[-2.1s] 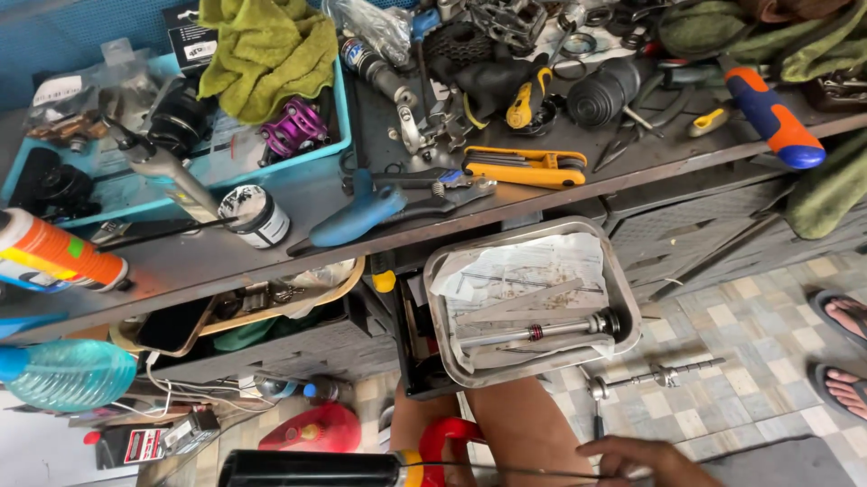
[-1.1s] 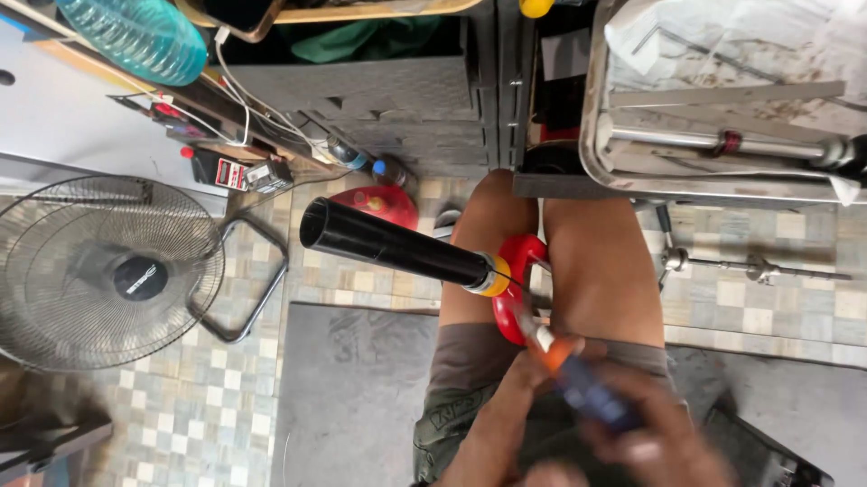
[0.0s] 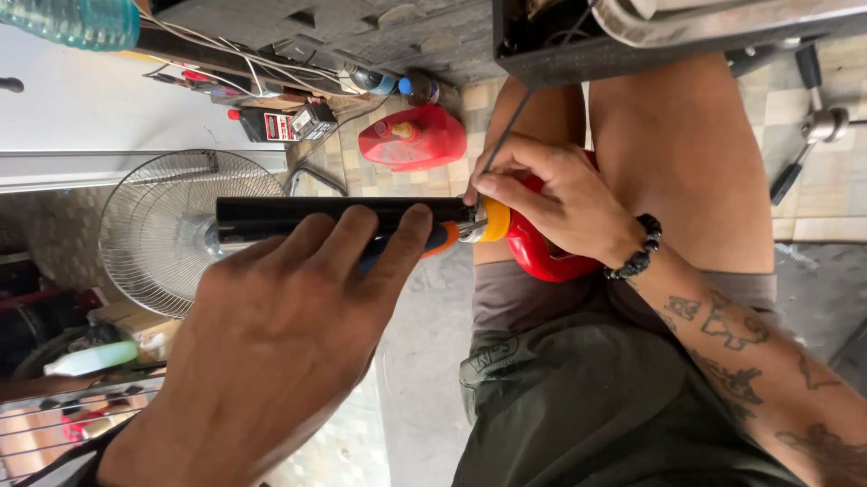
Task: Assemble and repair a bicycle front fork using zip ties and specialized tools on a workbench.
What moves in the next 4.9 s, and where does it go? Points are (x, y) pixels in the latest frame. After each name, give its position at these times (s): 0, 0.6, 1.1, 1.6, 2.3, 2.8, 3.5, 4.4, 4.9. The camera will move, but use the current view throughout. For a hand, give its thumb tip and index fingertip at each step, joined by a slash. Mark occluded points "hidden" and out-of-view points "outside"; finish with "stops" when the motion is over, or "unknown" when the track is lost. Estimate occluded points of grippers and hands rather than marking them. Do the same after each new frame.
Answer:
red bicycle fork with black tube: (458, 215) (467, 215) (468, 214) (475, 217) (474, 233) (481, 224) (492, 218) (480, 199) (478, 200)
blue and orange utility knife: (420, 243) (456, 232) (477, 238) (489, 229) (483, 224) (487, 216) (495, 209) (481, 210) (484, 207)
black zip tie: (504, 135) (518, 138) (527, 137) (537, 144) (520, 153) (510, 150) (535, 153) (596, 169) (589, 187)
left hand: (376, 284)/(396, 214) (428, 269)/(424, 219) (425, 269)/(441, 225) (440, 267)/(449, 218) (417, 266)/(414, 252) (430, 263)/(420, 252) (442, 254)/(431, 245) (450, 257)/(455, 211) (431, 256)/(456, 193)
right hand: (483, 186)/(479, 187) (481, 177)/(485, 178) (486, 176)/(490, 180) (493, 184)/(495, 187) (500, 216)/(481, 194) (506, 203)/(489, 193) (507, 242)/(499, 196) (508, 225)/(505, 185) (506, 222)/(504, 181)

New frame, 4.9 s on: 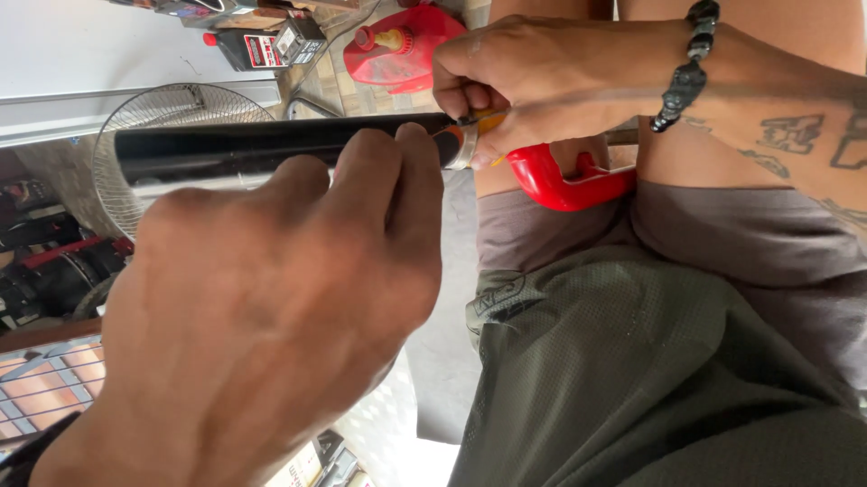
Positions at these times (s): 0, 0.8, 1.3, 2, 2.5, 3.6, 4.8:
red bicycle fork with black tube: (447, 138) (448, 130) (454, 125) (419, 128) (402, 135) (414, 142) (393, 146)
blue and orange utility knife: (444, 146) (428, 196) (426, 226) (447, 291) (492, 262) (496, 230) (476, 241)
black zip tie: (562, 99) (576, 177) (555, 230) (547, 218) (506, 145) (487, 131) (448, 184)
left hand: (368, 218)/(385, 133) (374, 237)/(412, 163) (395, 252)/(423, 213) (459, 302)/(438, 275) (499, 288)/(489, 249) (507, 258)/(497, 208) (483, 274)/(477, 216)
right hand: (482, 159)/(475, 110) (492, 164)/(489, 118) (494, 149)/(497, 128) (452, 163)/(443, 133) (462, 154)/(423, 132) (471, 152)/(433, 137) (441, 196)/(409, 165)

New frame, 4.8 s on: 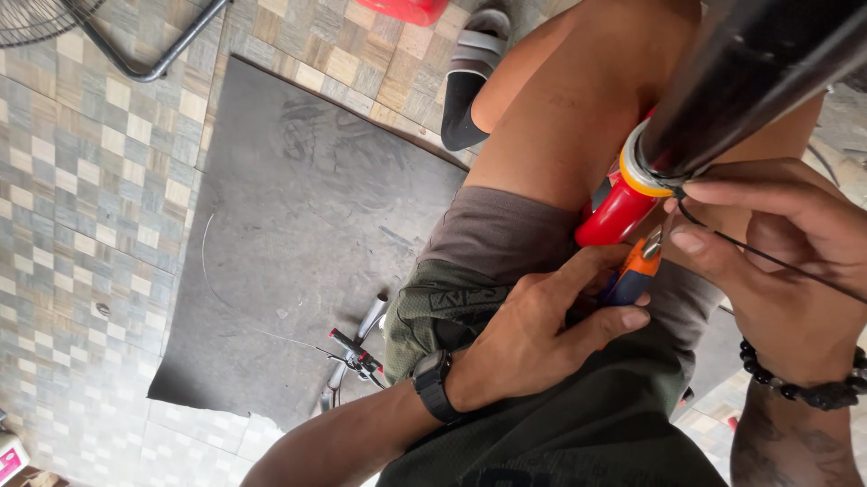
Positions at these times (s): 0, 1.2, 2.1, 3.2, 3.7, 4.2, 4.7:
red bicycle fork with black tube: (673, 146) (681, 143) (700, 152) (673, 161) (710, 161) (760, 194) (784, 183)
blue and orange utility knife: (631, 277) (632, 277) (624, 282) (555, 265) (566, 238) (620, 232) (664, 259)
black zip tie: (745, 248) (711, 214) (697, 293) (630, 270) (630, 288) (634, 298) (781, 240)
left hand: (642, 317)/(632, 250) (654, 317)/(636, 234) (644, 323)/(633, 251) (563, 304)/(560, 233) (585, 252)/(591, 180) (611, 229)/(615, 202) (701, 267)/(692, 231)
right hand: (675, 231)/(698, 188) (698, 216)/(718, 177) (714, 211)/(732, 196) (648, 222)/(665, 212) (676, 224)/(697, 206) (728, 250)/(778, 238) (764, 254)/(803, 234)

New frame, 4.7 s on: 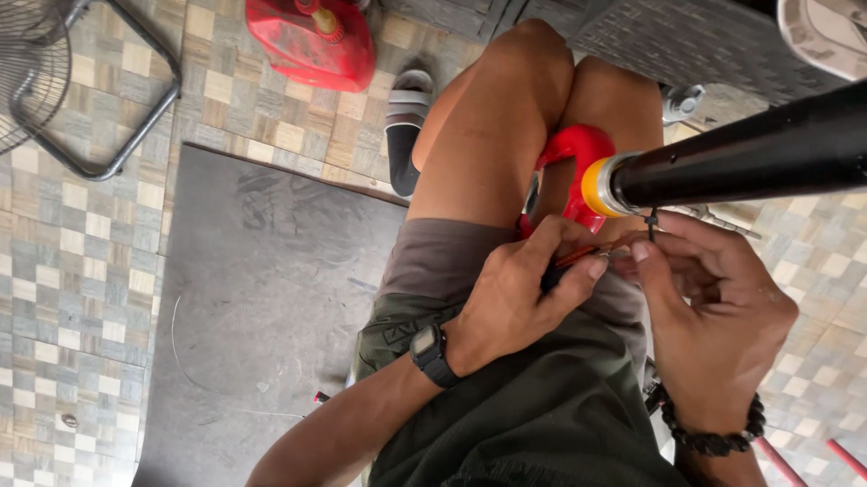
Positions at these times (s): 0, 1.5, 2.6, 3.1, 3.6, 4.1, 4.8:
blue and orange utility knife: (566, 265) (587, 270) (596, 297) (590, 304) (589, 309) (590, 311) (581, 303)
black zip tie: (652, 230) (644, 223) (640, 222) (638, 277) (632, 279) (631, 280) (630, 250)
left hand: (596, 266)/(584, 236) (627, 264)/(610, 227) (624, 260)/(624, 225) (619, 254)/(622, 225) (619, 255)/(627, 224) (621, 253)/(625, 228) (616, 250)/(624, 215)
right hand: (642, 244)/(666, 221) (658, 237)/(668, 219) (651, 244)/(659, 213) (654, 231)/(659, 214) (649, 223)/(662, 209) (647, 226)/(663, 208) (633, 275)/(639, 271)

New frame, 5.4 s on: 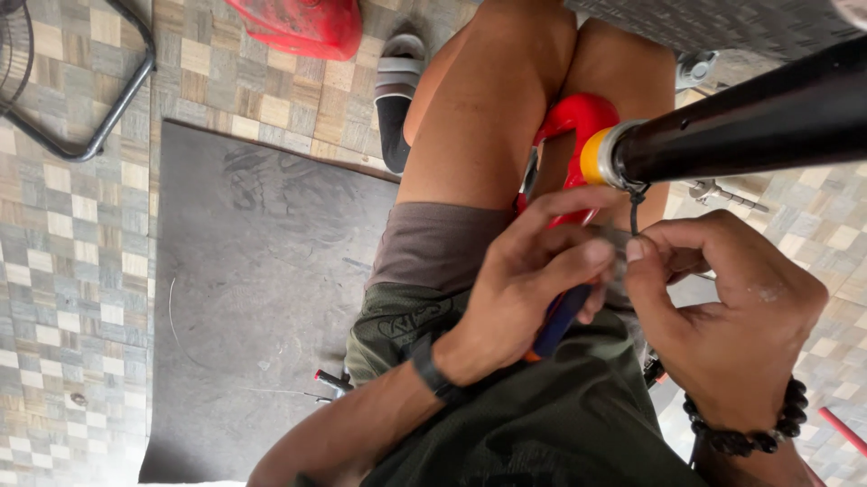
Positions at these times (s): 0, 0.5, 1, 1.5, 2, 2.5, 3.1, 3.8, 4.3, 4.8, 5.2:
red bicycle fork with black tube: (643, 152) (614, 204) (614, 204) (614, 204) (614, 204) (616, 202) (627, 191) (616, 190) (619, 188) stops
blue and orange utility knife: (565, 311) (518, 336) (519, 402) (525, 401) (520, 401) (555, 316) (579, 295) (539, 281) (541, 278) stops
black zip tie: (634, 230) (624, 316) (624, 316) (624, 316) (624, 316) (647, 264) (662, 324) (621, 244) (644, 330) stops
left hand: (593, 247)/(603, 203) (562, 348)/(569, 283) (547, 405)/(601, 374) (550, 403)/(601, 370) (544, 396)/(595, 358) (578, 342)/(565, 295) (583, 303)/(595, 275) (574, 291)/(563, 256) (575, 281)/(567, 257) (576, 279)/(570, 258) (588, 277)/(573, 266)
right hand: (637, 235)/(651, 234) (684, 300)/(705, 284) (588, 353)/(607, 318) (594, 348)/(612, 320) (598, 343)/(618, 305) (649, 260)/(666, 244) (655, 243)/(653, 221) (622, 249)/(626, 224) (625, 253)/(628, 225) (628, 254)/(631, 225) (630, 247)/(636, 226)

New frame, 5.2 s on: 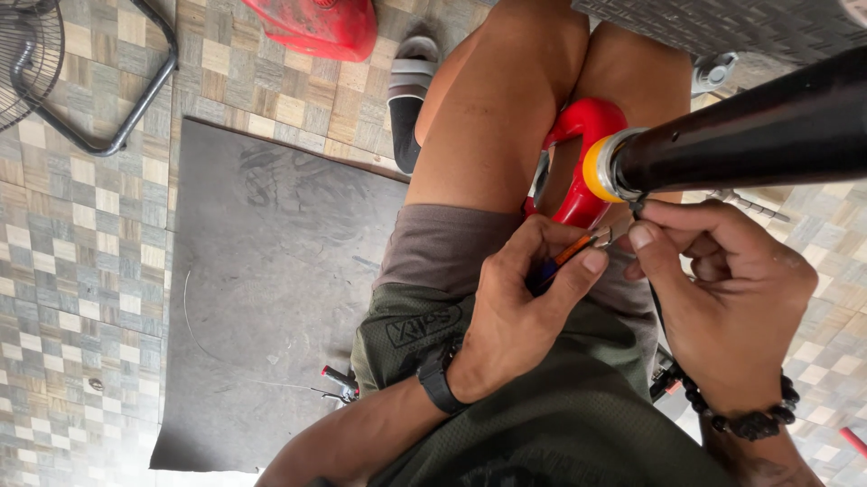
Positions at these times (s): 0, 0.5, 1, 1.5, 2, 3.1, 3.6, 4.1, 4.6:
red bicycle fork with black tube: (637, 162) (651, 161) (635, 176) (596, 177) (573, 179) (628, 173) (623, 177) (592, 159) (544, 141)
blue and orange utility knife: (558, 260) (573, 255) (542, 269) (511, 279) (482, 284) (548, 270) (568, 265) (556, 237) (504, 222)
black zip tie: (656, 298) (652, 301) (613, 308) (587, 313) hidden (647, 216) (638, 217) (608, 209) hidden
left hand: (601, 259)/(585, 249) (612, 256)/(584, 228) (589, 278)/(567, 245) (557, 279)/(529, 247) (520, 274)/(488, 255) (549, 298)/(543, 252) (564, 288)/(568, 239) (565, 252)/(557, 216) (519, 239)/(494, 225)
right hand: (644, 230)/(651, 208) (651, 227)/(679, 197) (635, 232)/(649, 209) (597, 233)/(608, 213) (547, 253)/(551, 236) (650, 226)/(647, 224) (639, 229)/(643, 223) (636, 199)/(636, 181) (532, 168)/(561, 131)

